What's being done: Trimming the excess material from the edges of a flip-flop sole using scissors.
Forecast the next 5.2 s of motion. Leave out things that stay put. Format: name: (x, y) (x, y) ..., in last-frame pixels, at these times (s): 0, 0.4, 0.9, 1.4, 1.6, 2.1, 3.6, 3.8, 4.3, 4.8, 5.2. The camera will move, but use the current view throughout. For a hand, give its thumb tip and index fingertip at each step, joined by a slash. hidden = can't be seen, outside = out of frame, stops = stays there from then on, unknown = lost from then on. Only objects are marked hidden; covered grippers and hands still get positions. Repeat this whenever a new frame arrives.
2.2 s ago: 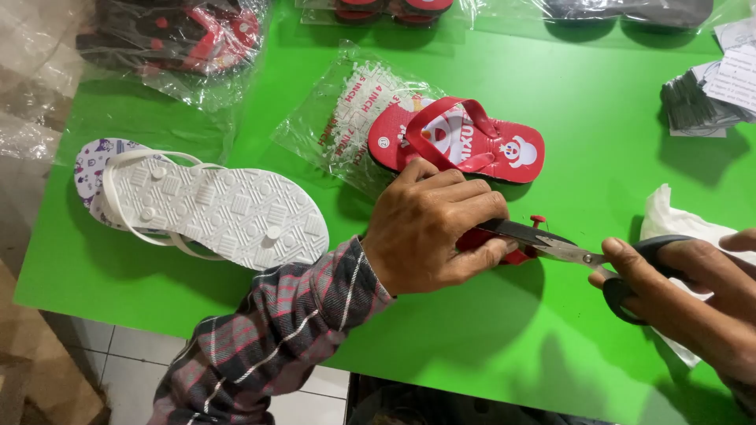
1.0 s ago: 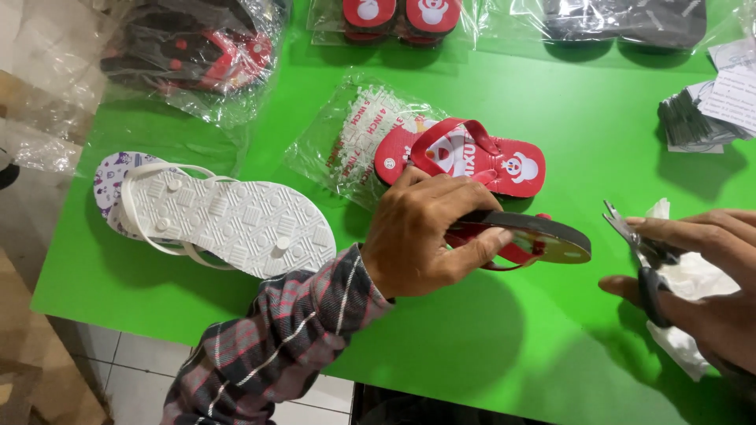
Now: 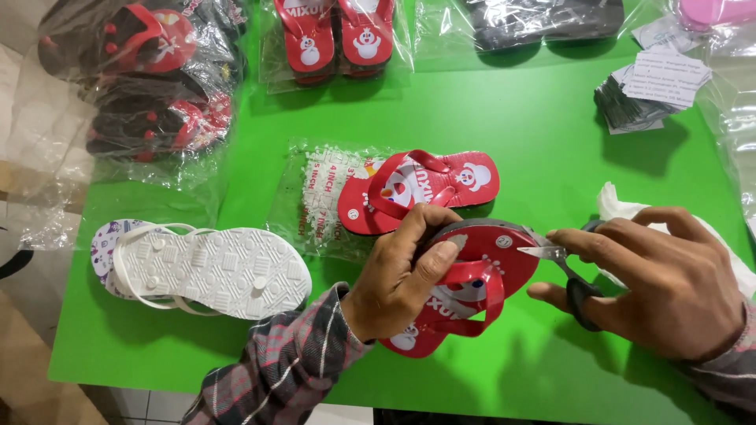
black-handled scissors: (565, 264) (563, 270) (570, 280) (567, 267) (568, 269) (567, 284) (558, 320) (559, 291) (546, 284) (519, 295) (513, 298)
red snowman flip-flop: (458, 283) (457, 288) (458, 279) (461, 262) (466, 262) (473, 249) (463, 276) (452, 268) (413, 262) (415, 271) (418, 271)
left hand: (449, 245)/(458, 232) (489, 302)/(464, 230) (483, 309)/(462, 232) (455, 247)/(427, 206) (449, 237)/(425, 209) (434, 225)/(422, 198) (456, 275)/(473, 220) (449, 268)/(464, 210) (409, 264)/(431, 211) (418, 261)/(442, 217) (418, 260)/(445, 222)
right hand: (533, 296)/(555, 240) (529, 315)/(559, 252) (531, 304)/(567, 265) (542, 311)/(553, 250) (545, 322)/(540, 257) (549, 334)/(533, 267) (578, 311)/(533, 283) (547, 294)/(536, 258) (561, 308)/(545, 258) (542, 311)/(508, 277) (535, 311)/(505, 276)

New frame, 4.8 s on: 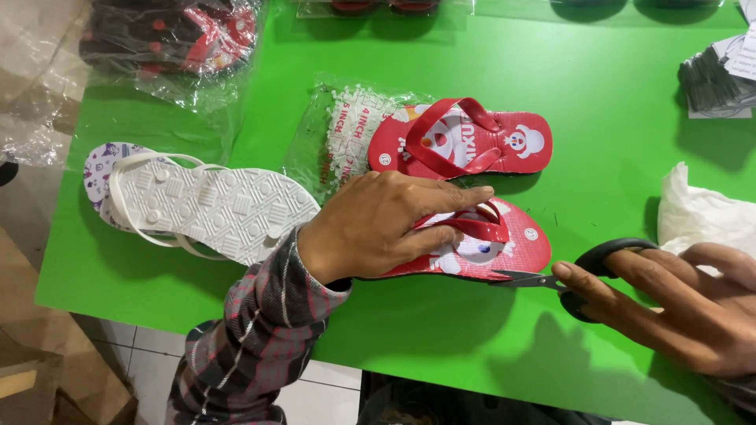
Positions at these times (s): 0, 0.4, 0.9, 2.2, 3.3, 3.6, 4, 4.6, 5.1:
black-handled scissors: (565, 283) (557, 285) (552, 286) (547, 288) (544, 287) (541, 286) stops
right hand: (586, 303)/(557, 262) (577, 302)/(553, 261) (584, 297)/(557, 268) (576, 299)/(551, 270) (580, 290)/(551, 273) (569, 301)/(545, 270) (569, 311)/(546, 271) stops

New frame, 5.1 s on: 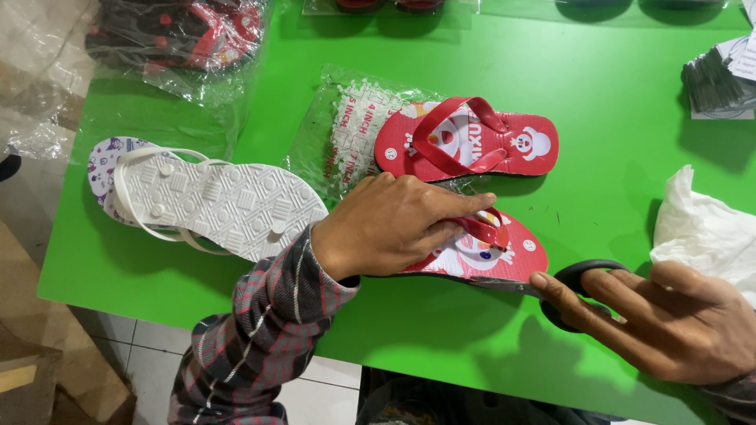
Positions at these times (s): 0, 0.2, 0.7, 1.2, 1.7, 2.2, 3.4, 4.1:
black-handled scissors: (540, 290) (539, 292) (542, 292) (541, 293) (539, 292) (536, 290) (527, 289) (525, 286)
left hand: (460, 227)/(494, 197) (463, 229)/(496, 199) (462, 229)/(499, 200) (461, 227)/(499, 200) (464, 230)/(501, 200) stops
right hand: (567, 308)/(549, 274) (570, 306)/(549, 278) (564, 320)/(544, 277) (572, 314)/(551, 279) (566, 319)/(545, 278) (579, 299)/(546, 274) (575, 297)/(537, 272) (560, 297)/(531, 271)

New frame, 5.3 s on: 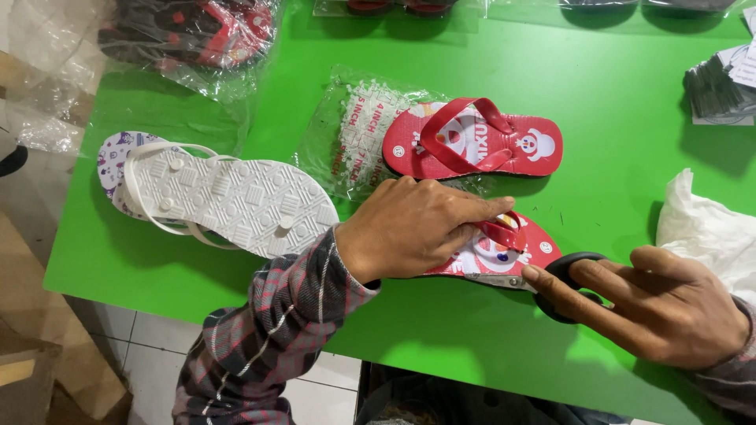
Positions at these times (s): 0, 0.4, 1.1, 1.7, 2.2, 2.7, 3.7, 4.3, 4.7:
black-handled scissors: (532, 283) (554, 279) (643, 207) (686, 205) (672, 195) (655, 195) outside (742, 172) (641, 214)
red snowman flip-flop: (465, 244) (482, 239) (530, 223) (556, 233) (556, 233) (550, 232) (633, 168) (627, 145) (627, 145)
red snowman flip-flop: (472, 143) (472, 143) (472, 143) (472, 143) (472, 143) (472, 143) (472, 143) (488, 137) (494, 145)
left hand: (479, 226)/(514, 201) (481, 221)/(513, 188) (625, 278)/(581, 178) (573, 306)/(552, 300) outside/(555, 402) (609, 280)/(595, 185) (705, 203)/(600, 154) (502, 191)/(501, 80) (465, 192)/(463, 76)
right hand: (564, 293)/(538, 265) (573, 297)/(563, 258) (649, 228)/(666, 181) (710, 218)/(715, 172) (672, 203)/(693, 171) (653, 221)/(671, 178) (709, 209)/outside (687, 209)/(747, 151) (628, 242)/(666, 185)

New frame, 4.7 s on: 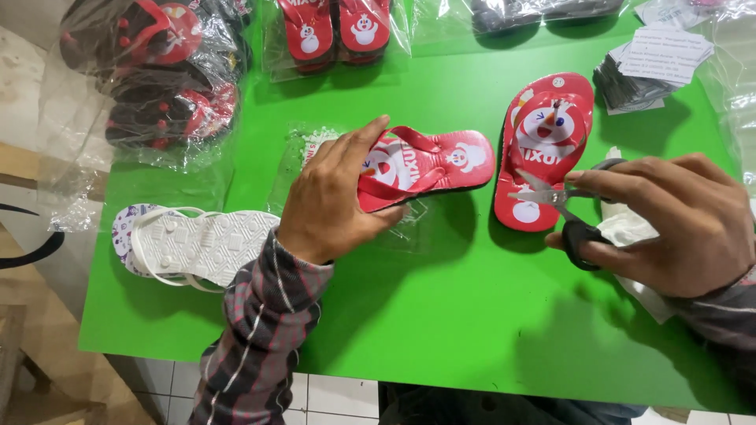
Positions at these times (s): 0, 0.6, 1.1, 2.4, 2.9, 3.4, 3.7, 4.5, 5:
black-handled scissors: (569, 205) (556, 219) (531, 238) (522, 244) stops
red snowman flip-flop: (413, 169) (415, 206) (406, 210) (396, 212) stops
left hand: (410, 211)/(382, 116) (421, 245)/(391, 157) (418, 251)/(395, 164) (407, 253)/(390, 162) stops
right hand: (566, 233)/(581, 177) (546, 243)/(561, 192) (552, 253)/(527, 213) (546, 246)/(517, 222) (553, 239)/(519, 221) (536, 259)/(518, 223) (549, 247)/(523, 225) (551, 244)/(522, 225) (554, 240)/(522, 225)

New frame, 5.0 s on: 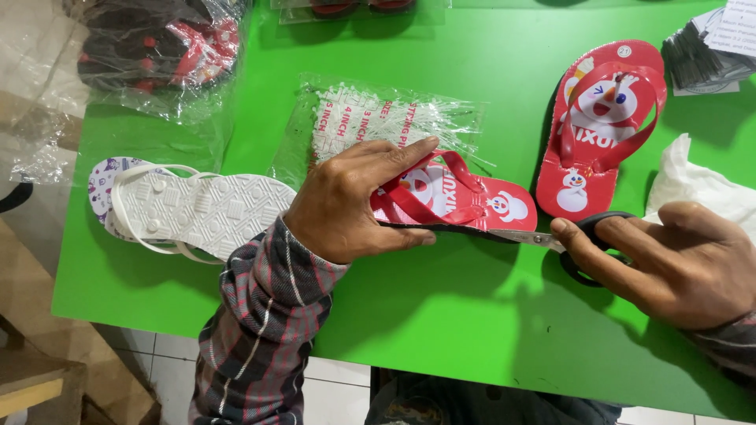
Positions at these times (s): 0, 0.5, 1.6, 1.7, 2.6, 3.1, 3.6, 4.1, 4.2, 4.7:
black-handled scissors: (556, 242) (553, 241) (633, 214) (652, 208) (627, 245) (583, 249) (581, 258) (635, 211) (626, 208) (679, 216)
red snowman flip-flop: (436, 199) (438, 201) (510, 237) (516, 240) (504, 233) (494, 219) (495, 223) (491, 240) (499, 256) (518, 245)
left hand: (433, 243)/(428, 137) (435, 243)/(433, 138) (490, 259)/(502, 221) (497, 304)/(500, 203) (445, 229)/(458, 208) (458, 217)/(460, 216) (456, 215)/(461, 221) (450, 247)/(459, 252) (458, 271)/(462, 274) (488, 269)/(480, 194)
right hand: (598, 236)/(565, 217) (578, 246)/(557, 217) (603, 259)/(599, 200) (619, 248)/(625, 199) (598, 288)/(599, 216) (579, 271)/(577, 216) (613, 277)/(579, 229) (603, 257)/(601, 179) (596, 260)/(590, 194) (618, 261)/(634, 210)

